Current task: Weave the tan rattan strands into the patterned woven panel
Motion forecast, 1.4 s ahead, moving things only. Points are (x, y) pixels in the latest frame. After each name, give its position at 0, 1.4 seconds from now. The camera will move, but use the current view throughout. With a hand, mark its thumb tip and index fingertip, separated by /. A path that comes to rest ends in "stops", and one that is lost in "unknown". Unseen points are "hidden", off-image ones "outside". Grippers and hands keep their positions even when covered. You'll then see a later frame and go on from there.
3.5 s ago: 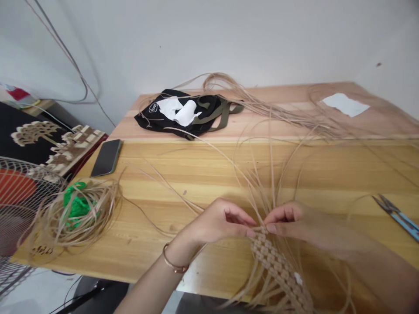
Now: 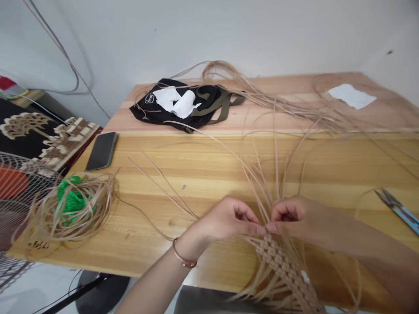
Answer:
right hand: (267, 228)/(276, 233) (260, 217)/(264, 223)

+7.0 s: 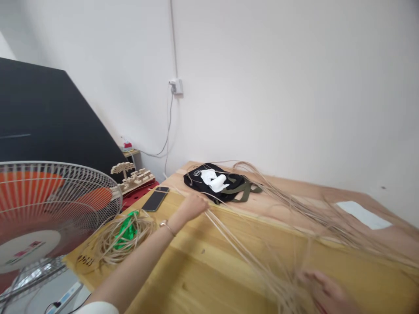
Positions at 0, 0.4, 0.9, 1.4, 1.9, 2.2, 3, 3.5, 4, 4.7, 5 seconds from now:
woven tan rattan panel with loose strands: (289, 305) (261, 294) outside outside outside outside outside outside outside (263, 274) (272, 277)
left hand: (207, 206)/(201, 208) (175, 235)/(189, 216) (262, 272)/(253, 280) (262, 287)/(257, 293) (258, 296)/(257, 304) (251, 296)/(253, 303) (255, 294)/(253, 281) (262, 305)/(266, 298) (266, 290)/(264, 277) (258, 265)/(251, 255) (258, 265)/(253, 256)
right hand: (291, 263)/(290, 266) (253, 241)/(253, 243) (261, 271)/(257, 272) (264, 291)/(267, 310) (260, 273)/(259, 285) (259, 272)/(260, 293) (257, 285)/(258, 295) outside unknown

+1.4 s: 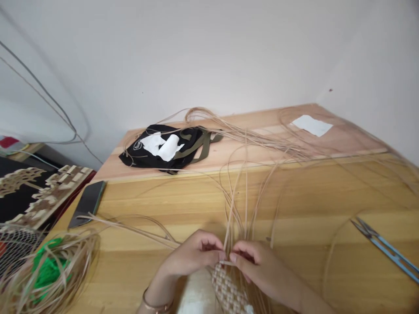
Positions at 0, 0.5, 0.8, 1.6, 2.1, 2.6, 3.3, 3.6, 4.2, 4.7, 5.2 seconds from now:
woven tan rattan panel with loose strands: (230, 292) (231, 302) (227, 304) (229, 312) (242, 313) (252, 288) (231, 234) (240, 235) (230, 236) (233, 239) (232, 243)
left hand: (228, 257)/(226, 260) (226, 265)/(227, 271) (219, 268)/(223, 273) (221, 269)/(219, 253) (229, 283)/(234, 265) (232, 264)/(231, 241) (223, 233)/(218, 219) (223, 233)/(220, 218) (209, 226)/(211, 224) (211, 225)/(218, 226) (215, 231)/(221, 231)
right hand: (232, 255)/(237, 270) (226, 239)/(227, 248) (226, 238)/(230, 255) (224, 257)/(227, 261) (277, 268)/(270, 265) unknown

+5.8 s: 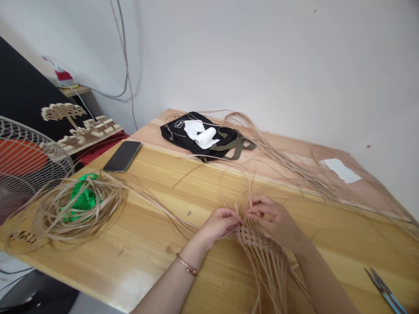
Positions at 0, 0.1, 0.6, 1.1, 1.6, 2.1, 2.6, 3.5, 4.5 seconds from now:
woven tan rattan panel with loose strands: (261, 242) (261, 243) (261, 249) (257, 248) (251, 248) (250, 248) (256, 253) (258, 253) (260, 255)
left hand: (245, 219)/(241, 222) (246, 220)/(241, 224) (248, 226)/(241, 229) (249, 227)/(244, 230) (249, 228)/(248, 231) (249, 230)/(248, 230) (249, 229)/(247, 228) (251, 235)/(250, 229) (248, 236)/(247, 225)
right hand: (249, 215)/(247, 220) (246, 214)/(243, 218) (239, 211)/(233, 212) (251, 224)/(246, 227) (249, 228)/(243, 223) (238, 237)/(233, 234) (254, 223)/(251, 223) (257, 229)/(256, 224) (254, 223)/(247, 215)

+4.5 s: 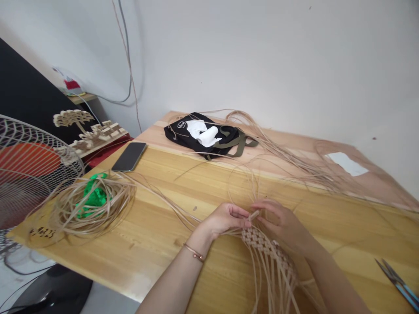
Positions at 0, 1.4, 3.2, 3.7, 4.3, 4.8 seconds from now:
woven tan rattan panel with loose strands: (266, 245) (266, 247) (262, 244) (261, 244) (260, 241) (253, 236)
left hand: (254, 227)/(252, 218) (253, 221)/(251, 217) (253, 216)/(250, 217) (251, 216)/(245, 213) (253, 220)/(248, 213) (254, 219)/(249, 213)

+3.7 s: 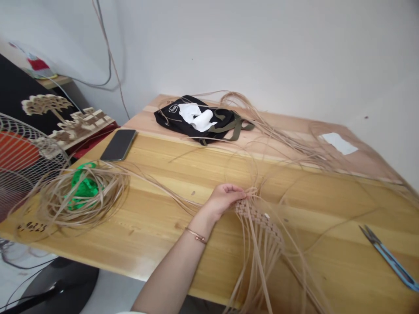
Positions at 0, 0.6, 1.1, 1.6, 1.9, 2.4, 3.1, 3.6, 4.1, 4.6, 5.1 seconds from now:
woven tan rattan panel with loose strands: (259, 220) (258, 218) (251, 213) (252, 216) (252, 215) (257, 219) (258, 221) (259, 221) (259, 225) stops
left hand: (249, 195)/(243, 193) (251, 199)/(246, 193) (252, 197)/(247, 194) (251, 198)/(246, 194) (252, 197)/(246, 193) (251, 197)/(246, 194) (252, 197)/(246, 194) (252, 198)/(247, 194) (254, 200)/(248, 198) (253, 202)/(249, 200) (254, 202)/(250, 201)

